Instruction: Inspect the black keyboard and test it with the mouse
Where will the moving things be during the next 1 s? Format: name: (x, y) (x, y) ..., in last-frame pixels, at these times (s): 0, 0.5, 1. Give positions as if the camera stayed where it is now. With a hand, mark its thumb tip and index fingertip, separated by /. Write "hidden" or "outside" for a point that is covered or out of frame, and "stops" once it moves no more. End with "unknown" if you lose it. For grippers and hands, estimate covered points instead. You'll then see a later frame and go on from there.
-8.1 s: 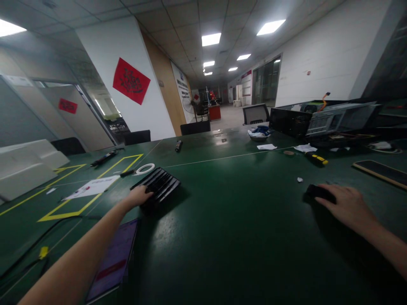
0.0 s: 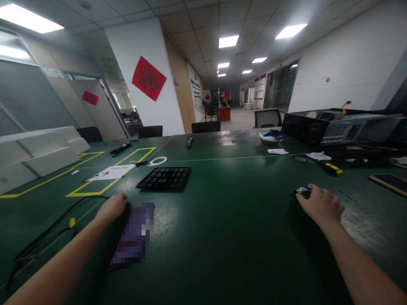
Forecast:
left hand: (128, 199)/(126, 201) (161, 176)/(157, 182) (171, 179)/(164, 182)

